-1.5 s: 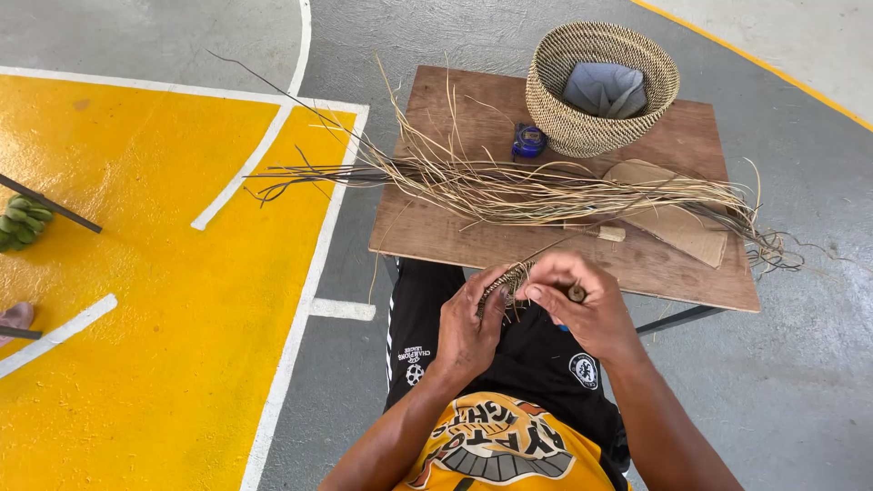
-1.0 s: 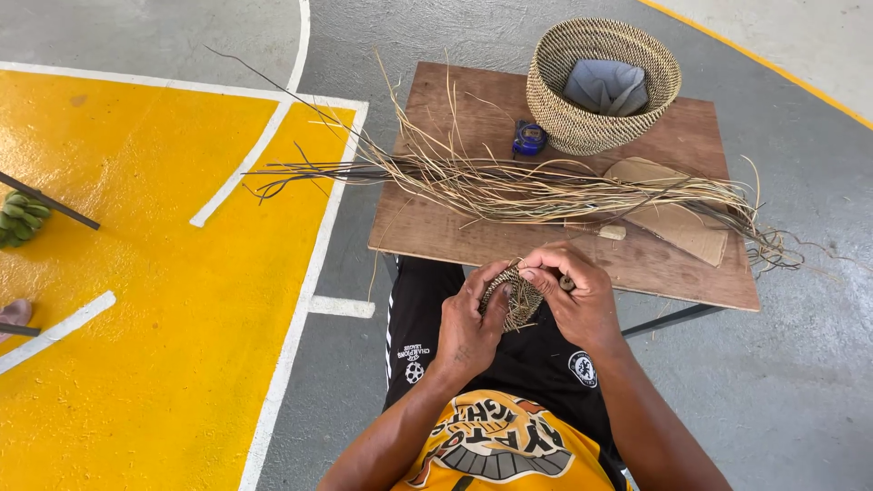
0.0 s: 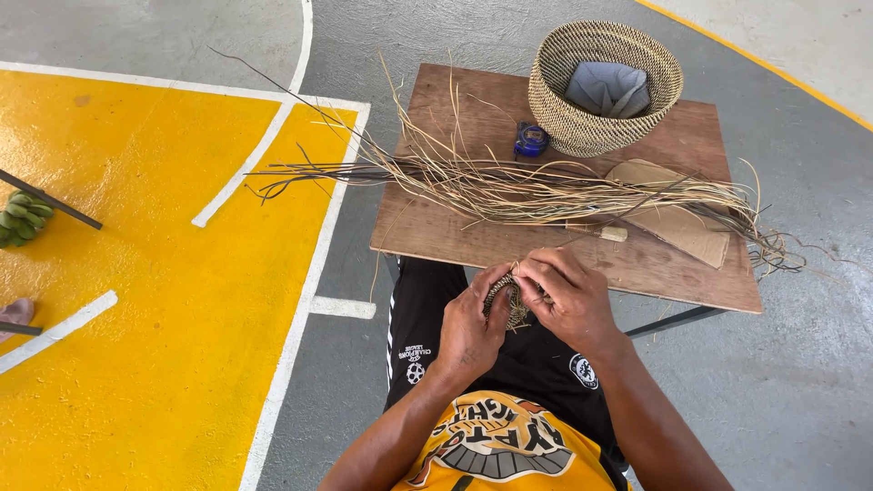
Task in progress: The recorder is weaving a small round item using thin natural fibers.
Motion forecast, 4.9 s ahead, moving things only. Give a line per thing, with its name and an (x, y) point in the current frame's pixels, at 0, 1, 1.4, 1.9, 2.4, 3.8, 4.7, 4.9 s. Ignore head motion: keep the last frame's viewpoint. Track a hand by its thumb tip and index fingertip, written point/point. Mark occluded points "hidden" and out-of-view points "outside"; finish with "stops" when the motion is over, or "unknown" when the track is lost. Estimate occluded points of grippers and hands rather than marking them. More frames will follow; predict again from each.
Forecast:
left hand: (507, 292)/(505, 266) (504, 293)/(503, 267) (500, 297)/(500, 285) (499, 296)/(501, 286) (499, 293)/(498, 282) (502, 292)/(510, 267) (512, 295)/(516, 269) (514, 296)/(517, 270)
right hand: (517, 278)/(521, 267) (515, 282)/(520, 275) (529, 276)/(523, 265) (527, 254)/(530, 255) (517, 251)/(547, 270) (534, 290)/(531, 278) (529, 282)/(530, 272) (527, 282)/(529, 272)

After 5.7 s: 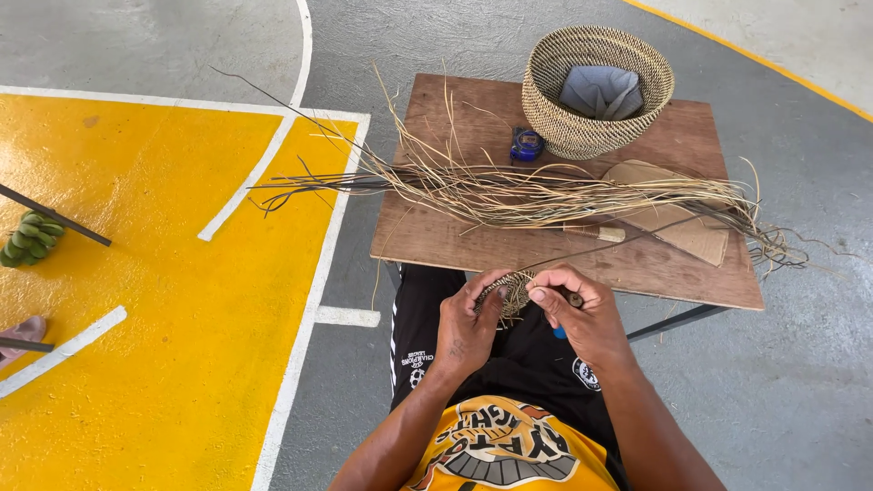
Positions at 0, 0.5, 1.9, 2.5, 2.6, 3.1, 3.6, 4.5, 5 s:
small round woven disc: (509, 295) (506, 296) (512, 312) (491, 278) (491, 280) (493, 286) (500, 283) (512, 291) (508, 300)
blue-handled awl: (570, 307) (573, 297) hidden (498, 384) (507, 352) (512, 308) (527, 332) (585, 298) (560, 300)
left hand: (503, 292)/(507, 271) (503, 293)/(509, 270) (504, 296)/(508, 273) (479, 275)/(484, 261) (478, 278)/(483, 264) (486, 289)/(492, 271) (491, 301)/(499, 277) (498, 295)/(507, 270) (505, 307)/(508, 283)
right hand: (537, 291)/(532, 288) (533, 288)/(529, 277) (516, 285)/(518, 276) (485, 413)/(480, 370) (505, 372)/(492, 334) (506, 315)/(503, 287) (527, 321)/(513, 291) (560, 280)/(554, 289) (525, 298)/(522, 297)

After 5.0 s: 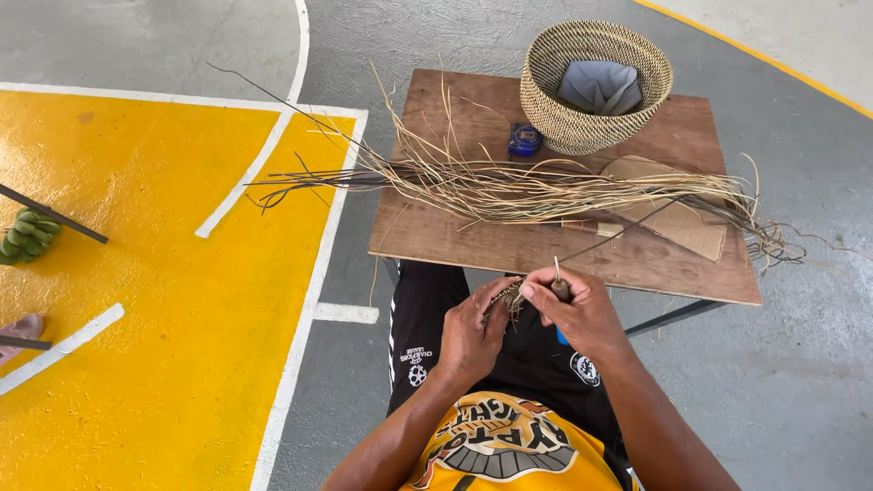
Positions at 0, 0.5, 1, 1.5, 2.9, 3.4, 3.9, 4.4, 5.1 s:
small round woven disc: (509, 297) (514, 311) (512, 314) (511, 311) (530, 314) (528, 308) (507, 308) (516, 332) (510, 317)
blue-handled awl: (561, 297) (556, 289) (552, 292) (559, 297) (562, 276) (555, 280) (578, 318) (571, 310) (562, 298)
left hand: (506, 304)/(509, 281) (509, 301)/(512, 276) (506, 300)/(511, 277) (504, 300)/(511, 277) (511, 308)/(523, 287) (513, 298)/(519, 288) (490, 276)/(495, 271) (495, 291)/(504, 292) (490, 289)/(496, 288)
right hand: (525, 295)/(522, 294) (524, 277)/(529, 272) (521, 282)/(528, 275) (521, 291)/(528, 282) (529, 273)/(542, 278) (528, 284)/(525, 273) (538, 329)/(541, 323) (517, 285)/(512, 279) (529, 291)/(525, 281)

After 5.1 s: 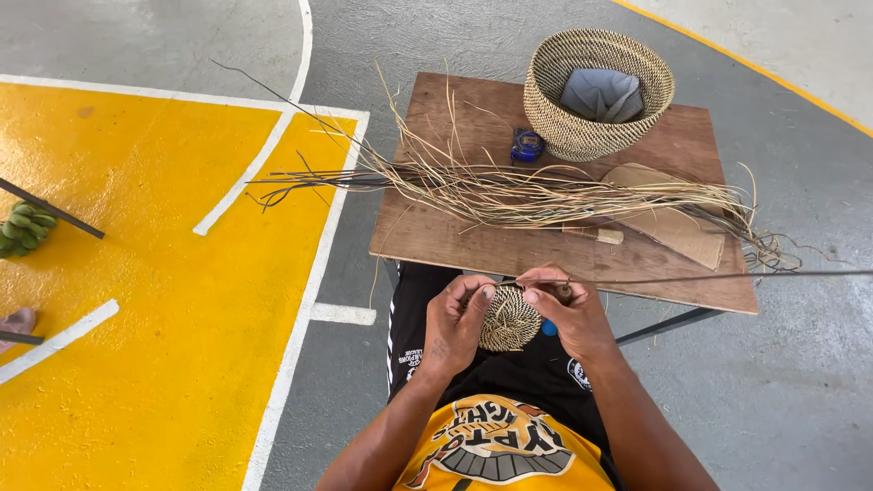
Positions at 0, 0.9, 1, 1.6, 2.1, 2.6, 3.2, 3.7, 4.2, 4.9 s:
small round woven disc: (507, 318) (503, 276) (486, 273) (488, 267) (479, 253) (497, 263) (498, 269) (500, 273) (434, 254) (469, 342)
blue-handled awl: (559, 300) (539, 318) (527, 340) (528, 298) (516, 339) (514, 293) (511, 291) (517, 295) (434, 310) (438, 335)
wooden-handled knife: (592, 233) (592, 233) (592, 233) (592, 233) (592, 233) (592, 233) (592, 233) (592, 233) (586, 228) (626, 314)
left hand: (489, 289)/(494, 288) (496, 287)/(495, 273) (483, 279)/(482, 264) (492, 286)/(488, 274) (473, 261)/(468, 246) (483, 269)/(484, 262) (492, 275)/(493, 264) (496, 281)/(493, 271) (411, 268)/(408, 263) (461, 326)/(455, 315)
right hand: (527, 292)/(523, 283) (512, 300)/(507, 301) (495, 322)/(492, 319) (499, 294)/(503, 307) (494, 325)/(495, 308) (504, 294)/(500, 275) (503, 301)/(504, 274) (503, 303)/(507, 278) (581, 235)/(576, 226) (629, 326)/(628, 325)

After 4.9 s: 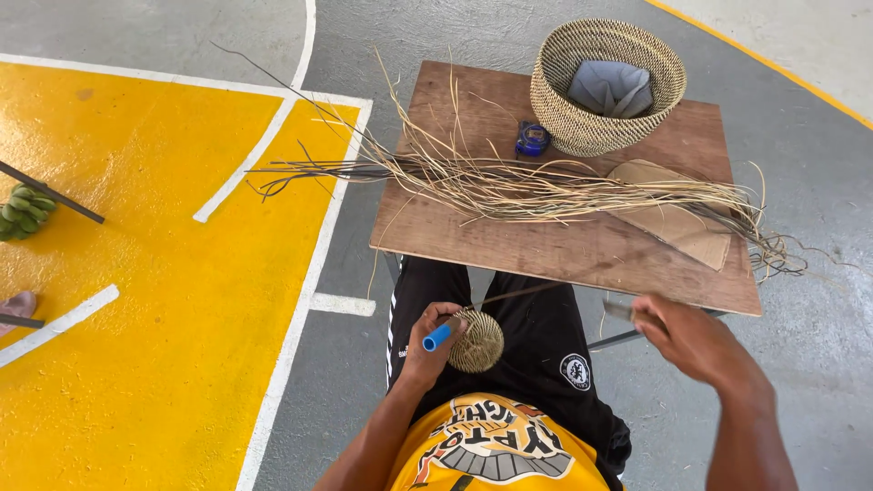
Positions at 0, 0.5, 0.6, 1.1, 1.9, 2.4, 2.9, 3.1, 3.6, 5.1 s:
small round woven disc: (473, 341) (479, 366) (480, 366) (488, 346) stops
blue-handled awl: (442, 333) (464, 315) (464, 309) (479, 309) stops
wooden-handled knife: (634, 315) (573, 256) (551, 223) (528, 192) (552, 208) (567, 217) (549, 223) (557, 227) (573, 250) (539, 206)
left hand: (465, 322)/(459, 311) (470, 342)/(459, 330) (467, 341)/(457, 327) (454, 326)/(447, 328) (484, 253)/(476, 241) (496, 233)/(496, 224) (489, 169)/(484, 167) (485, 171)/(481, 170) (517, 216)/(523, 210) (470, 212)/(468, 226)
right hand: (637, 327)/(636, 326) (549, 251)/(543, 249) (533, 220)/(533, 220) (514, 198)/(521, 189) (530, 211)/(518, 209) (542, 221)/(533, 209) (535, 230)/(533, 211) (539, 221)/(538, 209) (545, 243)/(543, 235) (523, 209)/(524, 200)

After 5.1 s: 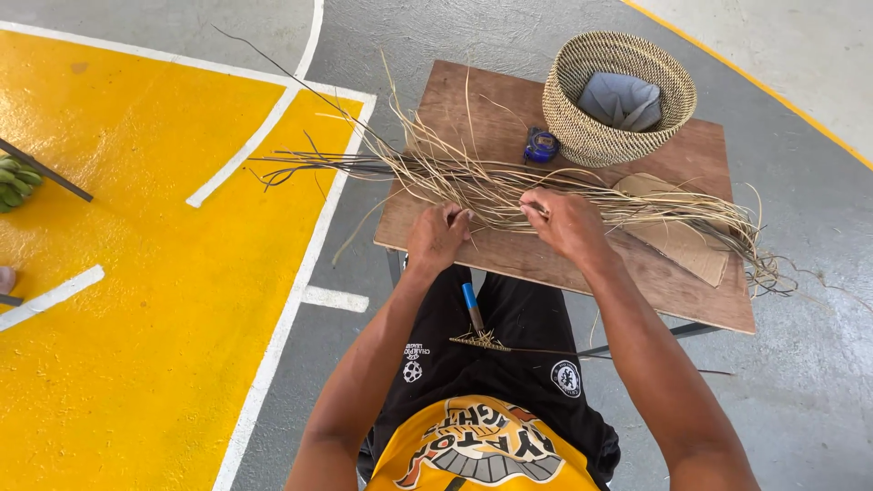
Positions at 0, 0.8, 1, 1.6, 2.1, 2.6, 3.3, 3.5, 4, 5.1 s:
wooden-handled knife: (540, 209) (558, 201) (567, 204) (571, 217) (584, 213) (552, 230) (528, 224) (543, 223) (558, 225) (658, 211)
left hand: (470, 210)/(466, 224) (469, 208)/(461, 210) (487, 201)/(473, 185) (456, 172)/(447, 192) (454, 174)/(456, 185) (450, 170)/(452, 185) (457, 172)/(456, 191) (464, 176)/(457, 186) (497, 203)/(499, 202) (458, 190)/(460, 195)
right hand: (522, 211)/(524, 203) (526, 199)/(529, 195) (532, 195)/(534, 189) (549, 212)/(550, 203) (561, 200)/(558, 193) (536, 229)/(535, 221) (513, 227)/(514, 220) (520, 223)/(521, 221) (529, 221)/(527, 210) (616, 204)/(619, 212)

